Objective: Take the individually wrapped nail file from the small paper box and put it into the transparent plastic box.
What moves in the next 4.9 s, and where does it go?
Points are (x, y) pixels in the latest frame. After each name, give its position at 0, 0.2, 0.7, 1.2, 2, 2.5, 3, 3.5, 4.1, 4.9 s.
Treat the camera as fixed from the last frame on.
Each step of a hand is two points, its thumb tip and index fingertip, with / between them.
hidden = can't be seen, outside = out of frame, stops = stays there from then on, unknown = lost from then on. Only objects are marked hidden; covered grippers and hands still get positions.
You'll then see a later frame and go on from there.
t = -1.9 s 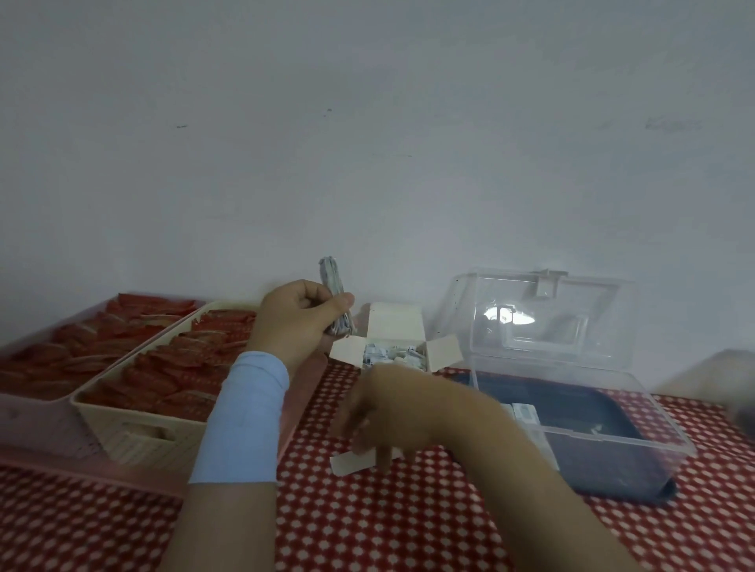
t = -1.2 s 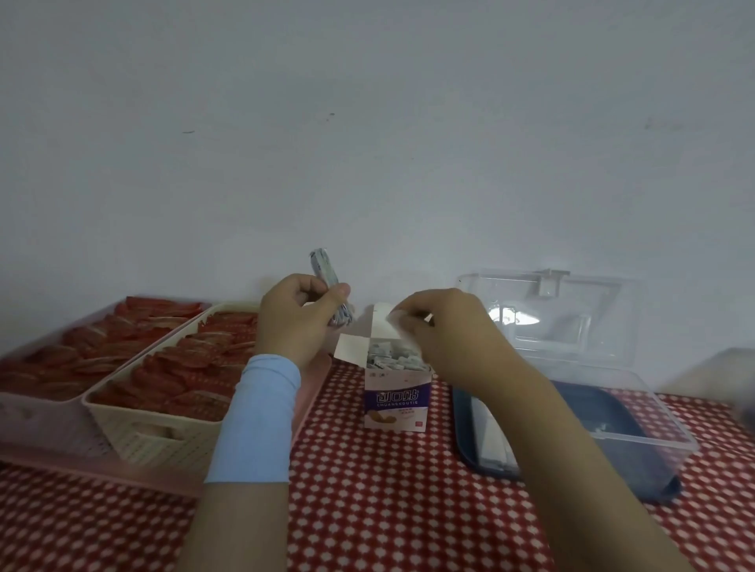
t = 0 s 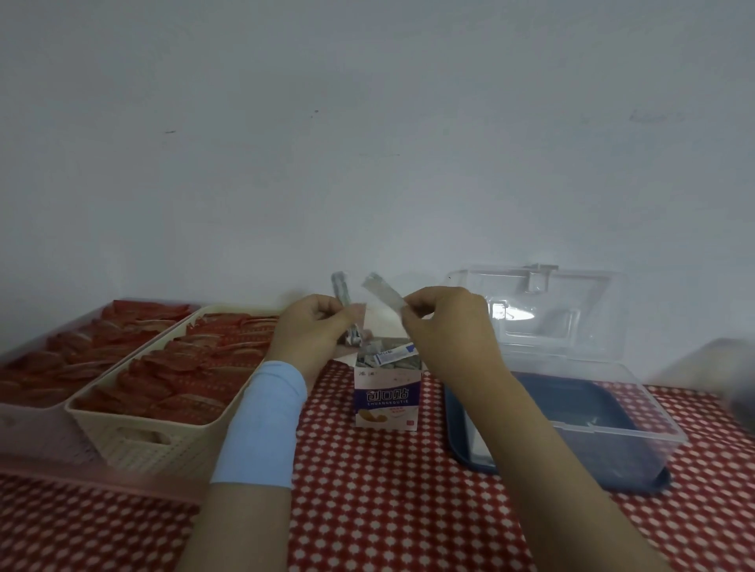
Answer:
stack of white wrapped nail files: (347, 309) (328, 295) (409, 324) (485, 318) (553, 358) (575, 345) (584, 428) (566, 439) (566, 441) hidden
left hand: (363, 307)/(351, 318) (343, 292)/(338, 307) (412, 318)/(430, 321) (481, 309)/(505, 321) (537, 350)/(558, 357) (548, 346)/(550, 356) (591, 443)/(538, 423) (561, 459)/(512, 449) (556, 449)/(518, 443) (384, 343)/(394, 330)
right hand: (409, 304)/(398, 311) (407, 335)/(403, 355) (412, 304)/(410, 267) (456, 375)/(482, 331) (544, 337)/(524, 344) (565, 327)/(559, 329) (565, 406)/(566, 403) (548, 416)/(554, 397) (572, 412)/(575, 409) (415, 354)/(389, 342)

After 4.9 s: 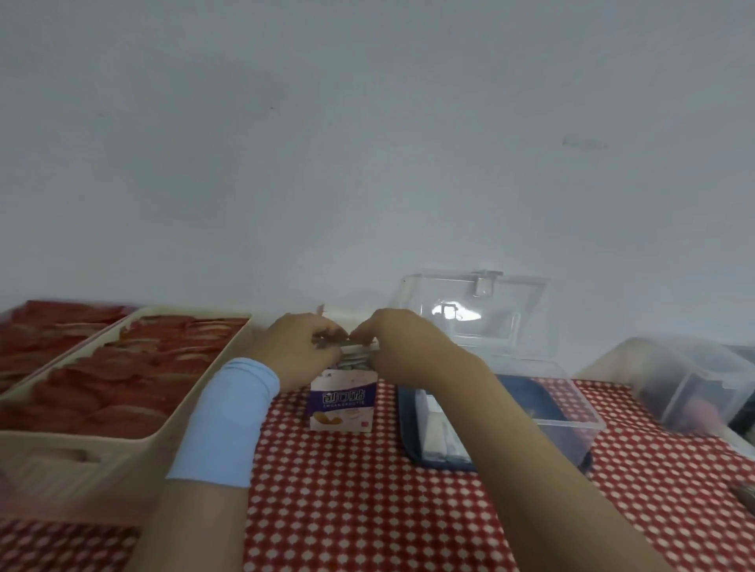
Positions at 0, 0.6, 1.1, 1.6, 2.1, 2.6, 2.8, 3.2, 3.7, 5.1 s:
stack of white wrapped nail files: (355, 349) (342, 301) (317, 304) (296, 302) (291, 300) (298, 298) (318, 305) (357, 321) (343, 315) (361, 333)
left hand: (340, 346)/(350, 332) (330, 301)/(327, 306) (320, 295)/(319, 302) (299, 291)/(297, 300) (297, 290)/(293, 300) (301, 290)/(294, 298) (321, 293)/(327, 303) (346, 303)/(369, 313) (337, 299)/(362, 300) (357, 342)/(362, 331)
right hand: (371, 356)/(345, 344) (352, 305)/(341, 304) (347, 314)/(351, 302) (327, 345)/(331, 352) (348, 311)/(344, 316) (379, 289)/(367, 290) (373, 282)/(358, 283) (357, 287)/(344, 283) (323, 373)/(347, 322) (375, 315)/(368, 316)

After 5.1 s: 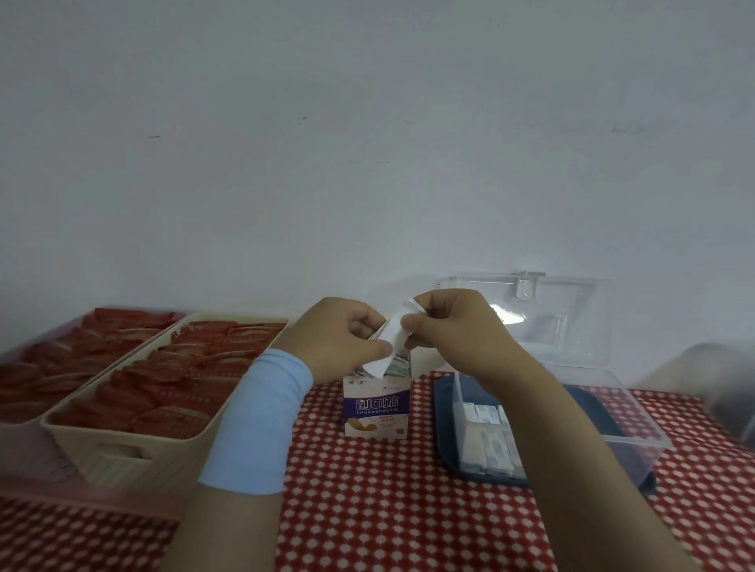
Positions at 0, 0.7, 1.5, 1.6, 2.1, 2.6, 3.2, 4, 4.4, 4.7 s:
stack of white wrapped nail files: (393, 339) (490, 329) (588, 431) (583, 439) (578, 451) (590, 455) hidden hidden hidden hidden
stack of white wrapped nail files: hidden hidden hidden hidden hidden hidden hidden (391, 351) (392, 353) (387, 333)
left hand: (389, 348)/(394, 337) (482, 335)/(478, 324) (586, 445)/(554, 452) (578, 463)/(548, 462) (557, 455)/(536, 459) (549, 409)/(552, 397) (365, 347)/(377, 342) (370, 339)/(382, 338) (382, 340)/(380, 335) (383, 326)/(381, 327)
right hand: (407, 321)/(400, 321) (490, 326)/(501, 343) (571, 408)/(575, 405) (565, 414)/(565, 401) (574, 415)/(572, 403) (569, 370)/(573, 387) (396, 350)/(387, 350) (391, 322)/(389, 326) (394, 325)/(382, 326) (385, 312)/(378, 306)

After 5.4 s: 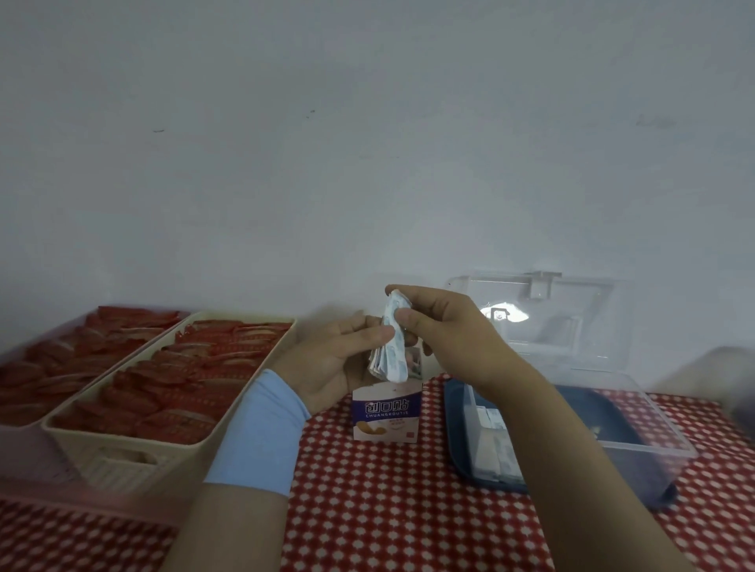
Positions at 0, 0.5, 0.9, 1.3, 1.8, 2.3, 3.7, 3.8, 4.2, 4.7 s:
stack of white wrapped nail files: (393, 336) (375, 324) (383, 326) (379, 342) (382, 372) (386, 343) (400, 332) (416, 341) (522, 381) (622, 363)
left hand: (393, 332)/(404, 331) (373, 313)/(393, 319) (381, 317)/(403, 324) (385, 326)/(402, 327) (401, 363)/(409, 345) (385, 320)/(407, 319) (410, 319)/(424, 317) (428, 327)/(436, 323) (534, 376)/(529, 372) (613, 383)/(615, 388)
right hand: (403, 311)/(385, 292) (349, 384)/(369, 309) (351, 373)/(378, 318) (387, 301)/(386, 269) (427, 290)/(406, 295) (396, 319)/(391, 295) (402, 318)/(413, 304) (434, 311)/(430, 273) (531, 344)/(526, 352) (628, 338)/(625, 342)

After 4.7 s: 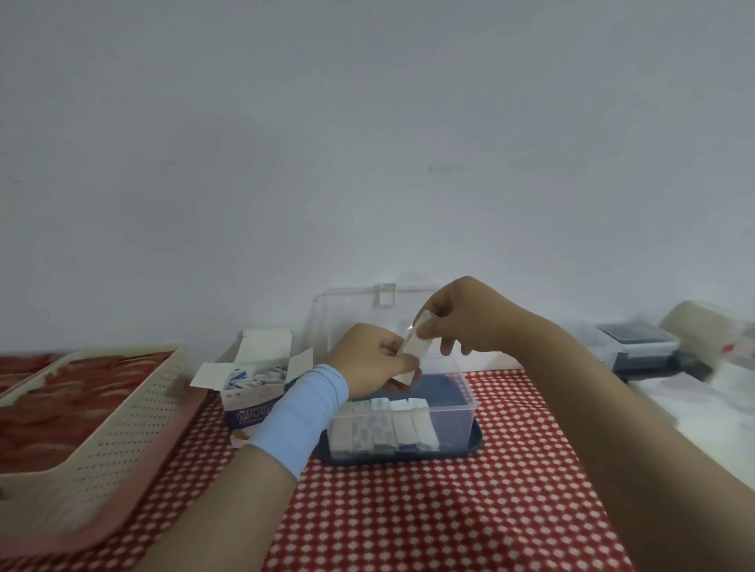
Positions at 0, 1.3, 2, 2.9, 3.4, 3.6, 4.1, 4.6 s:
stack of white wrapped nail files: (414, 347) (443, 427) (450, 425) stops
left hand: (413, 363)/(416, 366) (422, 438)/(407, 441) (422, 440)/(407, 442) (449, 388)/(441, 400) (433, 383)/(441, 378) (438, 404)/(432, 414) (453, 433)/(450, 429) (310, 335)/(325, 335)
right hand: (422, 329)/(420, 332) (434, 395)/(428, 383) (434, 393)/(435, 388) (452, 354)/(458, 377) (461, 331)/(449, 336) (429, 369)/(421, 376) (422, 399)/(418, 402) (375, 332)/(373, 340)

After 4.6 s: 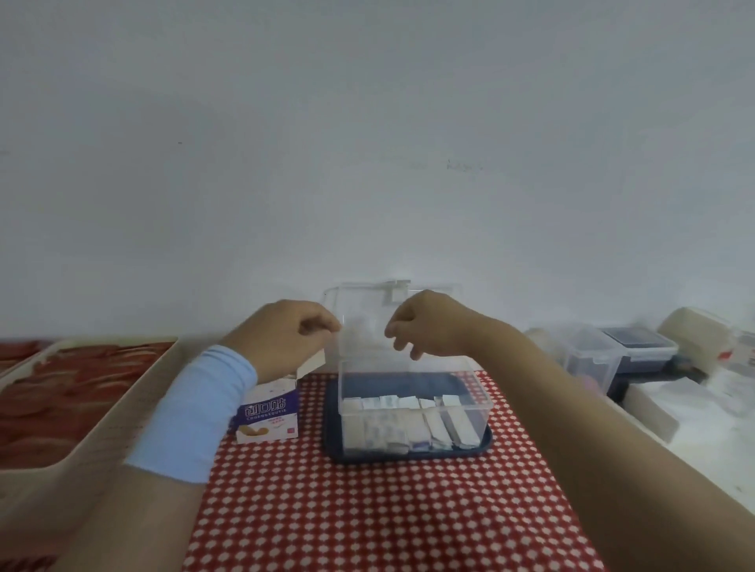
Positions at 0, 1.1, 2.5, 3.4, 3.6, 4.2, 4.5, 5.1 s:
stack of white wrapped nail files: hidden (265, 366) (238, 340) (233, 325) (266, 336) (255, 332) (255, 332) (267, 347)
left hand: (330, 329)/(345, 329) (258, 355)/(269, 347) (247, 326)/(243, 332) (232, 309)/(247, 313) (258, 318)/(281, 322) (251, 315)/(278, 320) (253, 315)/(275, 316) (263, 334)/(285, 334)
right hand: (393, 328)/(390, 336) (272, 350)/(269, 353) (270, 368)/(280, 368) (277, 306)/(263, 308) (276, 300)/(261, 293) (235, 385)/(254, 337) (225, 393)/(248, 324) (275, 335)/(266, 314)

